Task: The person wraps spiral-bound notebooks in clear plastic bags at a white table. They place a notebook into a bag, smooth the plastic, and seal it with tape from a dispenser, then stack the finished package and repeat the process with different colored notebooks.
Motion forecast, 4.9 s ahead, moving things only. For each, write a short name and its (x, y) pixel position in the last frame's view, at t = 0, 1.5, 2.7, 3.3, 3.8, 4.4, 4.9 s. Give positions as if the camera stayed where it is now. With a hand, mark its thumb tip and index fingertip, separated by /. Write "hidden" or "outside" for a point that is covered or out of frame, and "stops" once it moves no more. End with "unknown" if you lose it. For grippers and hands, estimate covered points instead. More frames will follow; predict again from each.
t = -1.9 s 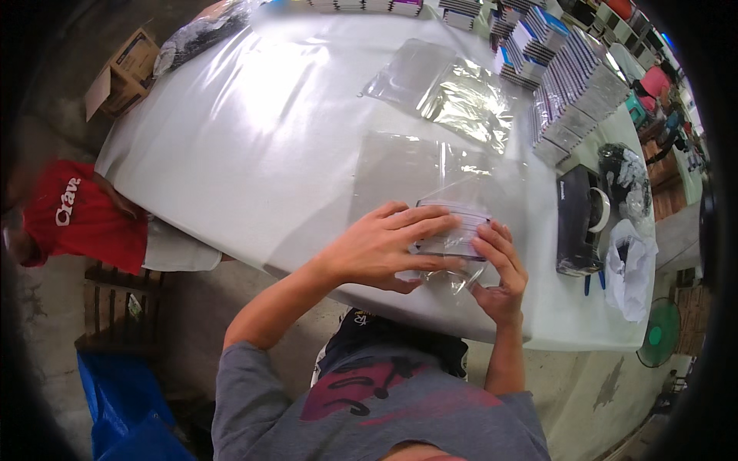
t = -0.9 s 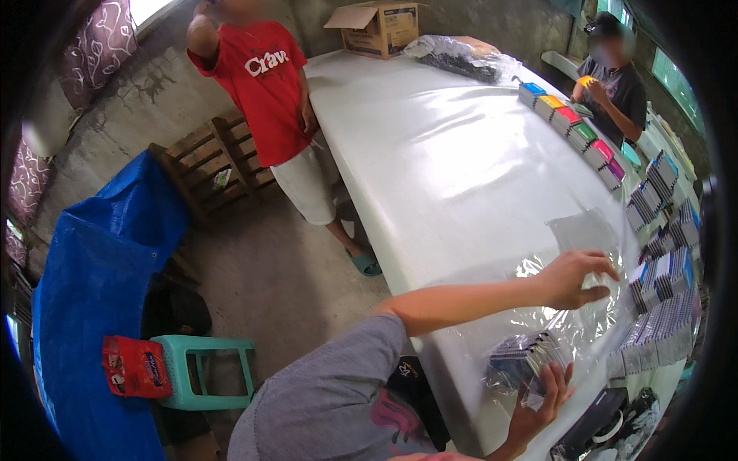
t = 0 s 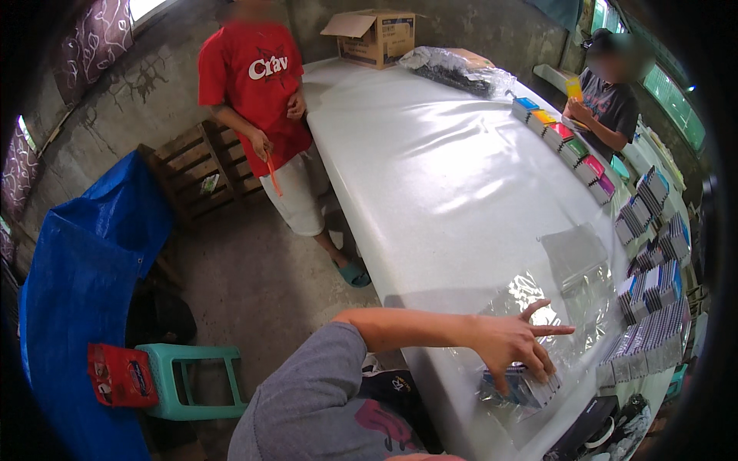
stack of spiral notebooks in clear plastic wrap: (521, 384) (526, 381) (526, 383) (533, 379) (537, 377) (528, 378) (522, 375)
left hand: (498, 396)/(536, 388) (489, 376)/(534, 377) (483, 370)/(522, 386) (529, 394)/(532, 397) (525, 397)/(533, 383) (543, 372)/(559, 326) (578, 322)/(597, 324)
right hand: outside outside (539, 364)/(571, 314) (515, 415)/(538, 392) (530, 405)/(536, 396) (548, 383)/(573, 354) (546, 380)/(556, 356)

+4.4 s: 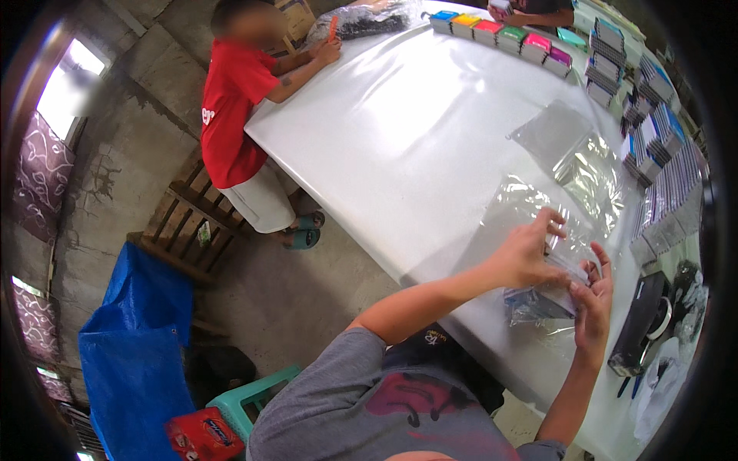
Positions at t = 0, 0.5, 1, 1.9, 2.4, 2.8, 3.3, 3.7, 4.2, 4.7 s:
left hand: (563, 277)/(560, 219) (578, 208)/(601, 202) (557, 263)/(556, 254) (537, 299)/(561, 290) (535, 305)/(558, 298) (533, 302)/(556, 294) (535, 299)/(558, 292) (534, 302)/(556, 294) (536, 301)/(558, 296) (524, 296)/(554, 288)
right hand: (573, 287)/(591, 244) (571, 284)/(574, 252) (567, 275)/(569, 264) (558, 323)/(556, 305) (649, 353)/(645, 354) (648, 358)/(644, 353) (653, 365)/(649, 359) (639, 385)/(645, 370) (636, 387)/(645, 372) (621, 390)/(621, 384)

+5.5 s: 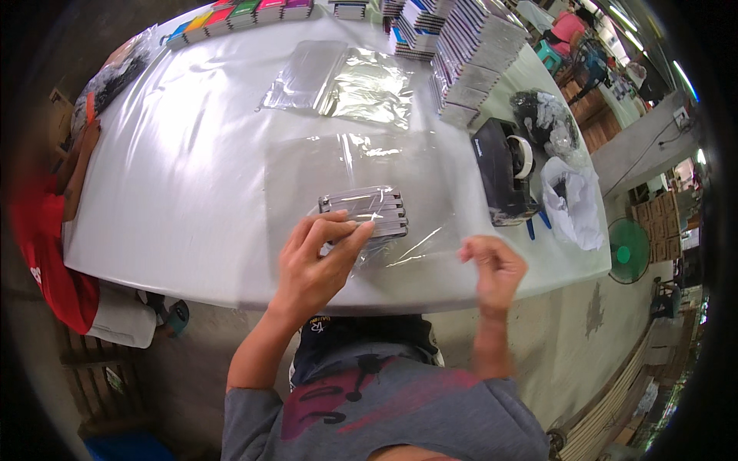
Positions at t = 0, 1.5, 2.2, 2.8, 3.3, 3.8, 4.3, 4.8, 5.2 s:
stack of spiral notebooks in clear plastic wrap: (366, 218) (378, 218) (368, 230) (339, 232) (355, 228) (361, 228) (361, 218) (356, 229) (362, 212)
left hand: (357, 242)/(367, 227) (375, 245)/(379, 185) (360, 266)/(328, 205) (284, 285)/(234, 156) (402, 286)/(304, 168) (395, 296)/(298, 172) (364, 280)/(342, 211) (355, 274)/(370, 206) (316, 280)/(309, 208)
right hand: (470, 245)/(465, 241) (373, 249)/(372, 254) (360, 266)/(376, 199) (471, 232)/(479, 135) (394, 271)/(407, 157) (378, 273)/(413, 150) (379, 252)/(382, 198) (387, 274)/(382, 210) (399, 270)/(383, 228)

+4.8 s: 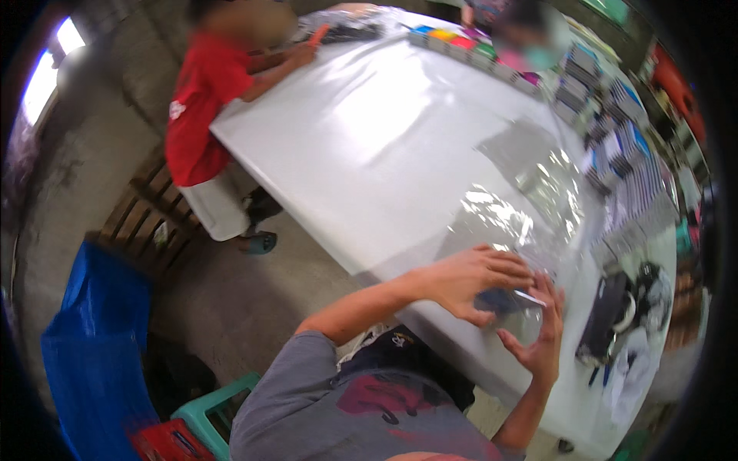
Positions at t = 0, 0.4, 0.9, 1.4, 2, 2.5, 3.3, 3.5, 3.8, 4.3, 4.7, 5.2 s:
stack of spiral notebooks in clear plastic wrap: (511, 288) (519, 280) (518, 281) (526, 276) (525, 280) (526, 283) (518, 286) (518, 286) (519, 286) (520, 283) (519, 285) (526, 278)
left hand: (484, 320)/(528, 279) (458, 304)/(492, 251) (477, 305)/(523, 287) (477, 308)/(531, 288) (478, 308)/(531, 291) (471, 304)/(527, 296) (453, 297)/(520, 297) unknown
right hand: (498, 336)/(532, 287) (509, 338)/(524, 300) (501, 332)/(508, 304) (537, 252)/(535, 241) (539, 276)/(532, 261) (628, 264)/(630, 255) (614, 347)/(604, 355) (612, 346)/(604, 351) (610, 349)/(607, 348) (606, 367)/(604, 362) (593, 373)/(596, 375) (547, 278)/(572, 220)

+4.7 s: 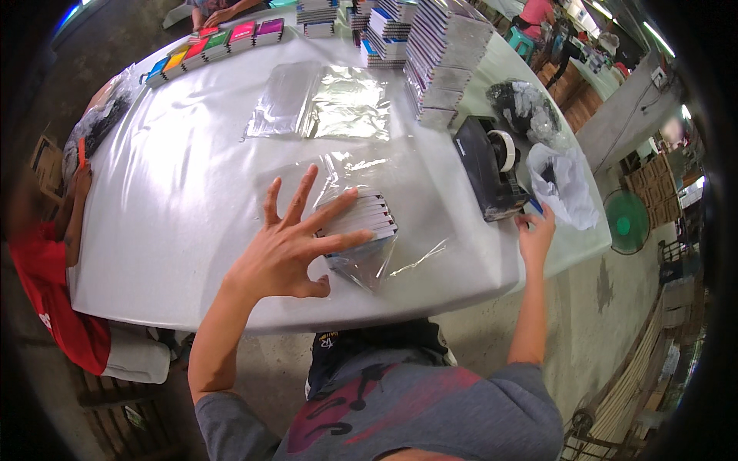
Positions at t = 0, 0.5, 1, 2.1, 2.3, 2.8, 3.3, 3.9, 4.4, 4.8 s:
left hand: (312, 289)/(370, 240) (321, 282)/(377, 236) (324, 282)/(379, 234) (374, 215)/(363, 203) (368, 229)/(353, 215) (362, 214)/(352, 212) (357, 193)/(315, 152) (345, 193)/(344, 191) (342, 202)/(339, 201) (343, 201)/(335, 212)
right hand: (523, 216)/(527, 214) (375, 207)/(362, 129) (397, 212)/(376, 135) (374, 242)/(378, 217) (375, 228)/(382, 208) (362, 231)/(380, 151) (360, 210)/(357, 153) (355, 191)/(355, 191) (351, 197)/(352, 196) (350, 198)/(350, 198)

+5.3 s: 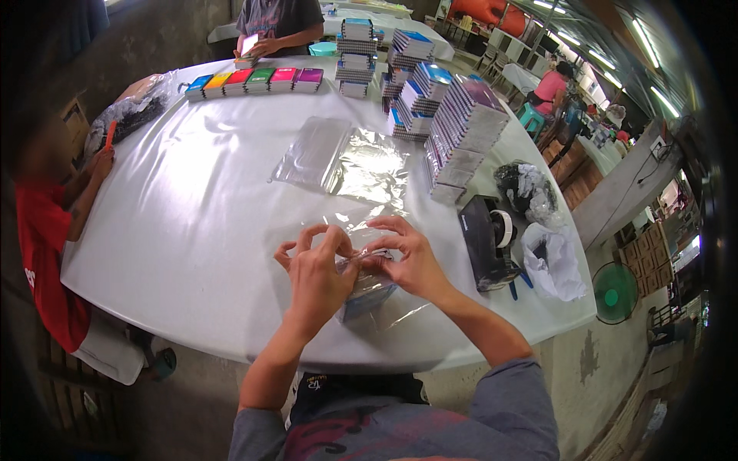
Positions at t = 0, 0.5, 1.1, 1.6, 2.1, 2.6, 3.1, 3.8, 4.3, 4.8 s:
left hand: (352, 261)/(352, 241) (361, 305)/(339, 232) (348, 298)/(363, 281) (344, 299)/(365, 280) (349, 299)/(365, 280) (346, 300)/(363, 280) (349, 308)/(369, 281) (356, 308)/(369, 270) (355, 317)/(374, 276) (358, 323)/(375, 276)
right hand: (366, 262)/(365, 251) (370, 271)/(367, 267) (457, 285)/(460, 260) (508, 258)/(504, 270) (524, 270)/(518, 275) (514, 296)/(509, 300) (505, 294)/(503, 288) (374, 288)/(360, 301) (376, 300)/(363, 309) (372, 302)/(369, 314)

